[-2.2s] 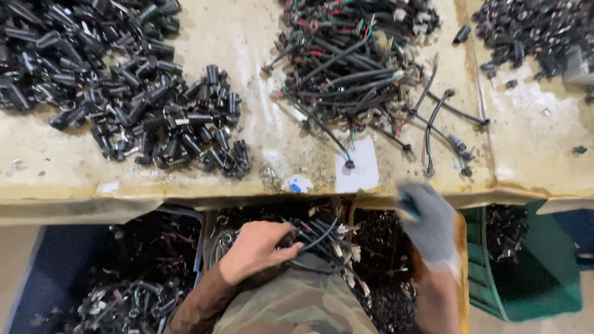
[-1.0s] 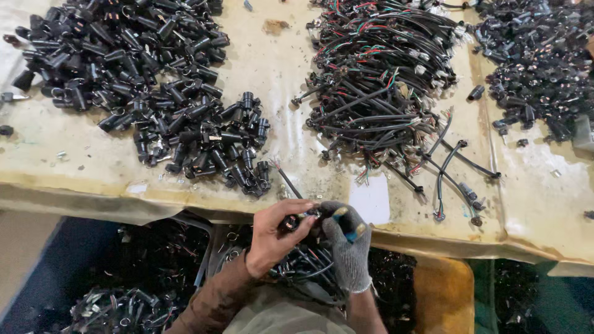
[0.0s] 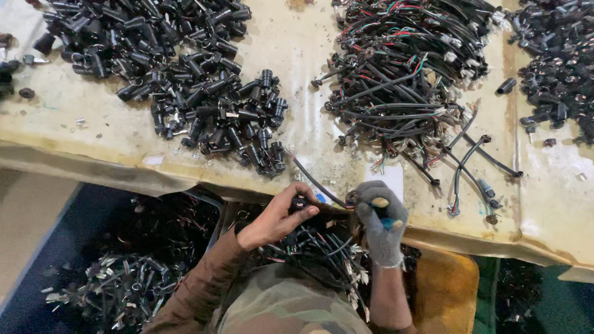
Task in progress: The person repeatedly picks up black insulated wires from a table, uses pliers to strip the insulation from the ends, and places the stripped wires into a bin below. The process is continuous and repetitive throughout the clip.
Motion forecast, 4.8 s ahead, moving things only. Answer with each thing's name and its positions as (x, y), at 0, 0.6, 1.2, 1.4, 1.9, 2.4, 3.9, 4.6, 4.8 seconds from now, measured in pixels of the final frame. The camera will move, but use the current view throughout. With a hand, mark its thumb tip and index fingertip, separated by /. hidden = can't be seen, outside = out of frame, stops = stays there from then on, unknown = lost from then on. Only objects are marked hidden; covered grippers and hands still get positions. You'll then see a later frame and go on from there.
blue-handled pliers: (387, 215) (380, 235) (356, 221) (357, 222) (432, 293) (350, 269) (383, 150) (479, 181) (344, 179)
black insulated wire: (317, 184) (331, 199) (324, 190) (328, 194) (344, 215) (337, 211) hidden hidden hidden
black cylindrical switch housing: (299, 202) (312, 213) (321, 226) (321, 223) (334, 251) (323, 264) hidden hidden hidden
black insulated wire: hidden hidden hidden hidden hidden hidden hidden (423, 168) (428, 127)
black cylindrical switch housing: hidden hidden hidden hidden hidden hidden hidden (311, 137) (308, 158)
bunch of black wires: hidden hidden hidden hidden (404, 122) (404, 122) (374, 154) (397, 142) (397, 142)
left hand: (319, 213)/(316, 194) (325, 233)/(331, 213) (330, 245)/(322, 222) (330, 236)/(327, 216) (342, 261)/(335, 246) (329, 281)/(332, 262) (292, 133)/(276, 101) (316, 150)/(312, 126) (316, 173)/(314, 153)
right hand: (360, 203)/(363, 198) (348, 232)/(355, 216) (328, 223)/(332, 211) (334, 221)/(340, 216) (399, 308)/(397, 290) (344, 280)/(344, 258) (380, 153)/(391, 142) (443, 165)/(444, 156) (340, 186)/(343, 167)

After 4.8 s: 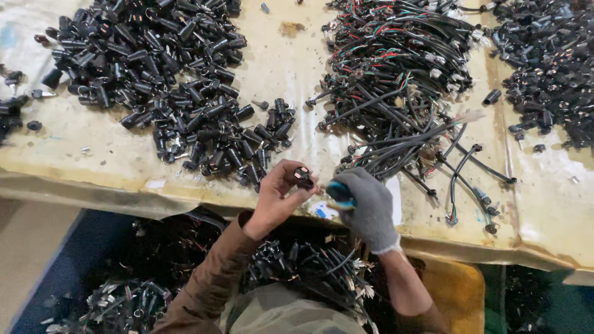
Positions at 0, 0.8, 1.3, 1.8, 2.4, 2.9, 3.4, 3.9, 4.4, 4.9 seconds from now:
blue-handled pliers: (339, 195) (390, 243) (334, 231) (401, 277) (331, 182) (335, 201) (359, 203) (340, 225) (349, 220) (353, 224)
black insulated wire: (413, 141) (336, 173) (327, 189) (342, 224) hidden hidden hidden hidden hidden hidden
black cylindrical switch housing: (303, 176) (319, 234) (307, 241) (327, 290) hidden hidden hidden hidden hidden hidden
black insulated wire: hidden hidden hidden hidden hidden (384, 145) (355, 163) (332, 174) (321, 179) (326, 182)
left hand: (311, 190)/(308, 171) (335, 245)/(337, 227) (321, 253)/(314, 237) (342, 301)/(342, 282) (287, 300)/(307, 281) (289, 140)/(279, 127) (312, 183)/(313, 161) (317, 212)/(318, 201) (319, 224)/(321, 206) (317, 227)/(321, 211)
right hand: (336, 202)/(337, 183) (346, 232)/(356, 223) (315, 238)/(321, 226) (388, 281)/(368, 283) (329, 186)/(339, 176) (324, 196)/(334, 186) (333, 199)/(337, 185) (319, 219)/(328, 204) (326, 222)/(332, 206) (327, 227)/(332, 214)

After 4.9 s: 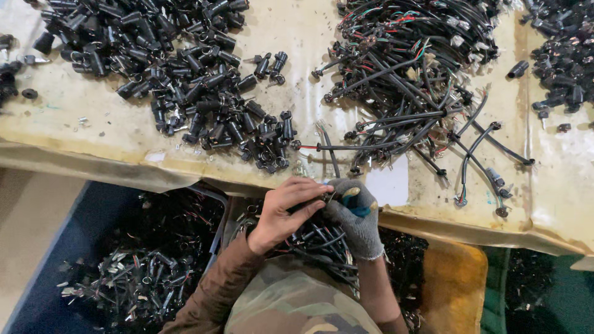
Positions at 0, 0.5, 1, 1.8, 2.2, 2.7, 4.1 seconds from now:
blue-handled pliers: (357, 202) (366, 203) (323, 184) (354, 179) (378, 225) (342, 221) (315, 61)
black insulated wire: (331, 158) (314, 159) (362, 150) (355, 139) (339, 166) (302, 175) hidden
black cylindrical switch housing: hidden hidden hidden (300, 176) (313, 193) (311, 221) hidden
left hand: (320, 204)/(325, 188) (321, 191)/(322, 176) (288, 139)/(280, 126) (291, 167)/(311, 173) (319, 204)/(327, 199) (320, 235)/(315, 218) (291, 263)/(302, 249)
right hand: (330, 205)/(336, 191) (341, 194)/(342, 185) (325, 191)/(325, 166) (334, 177)/(339, 172) (349, 210)/(354, 205) (316, 212)/(324, 202) (315, 71)/(324, 72)

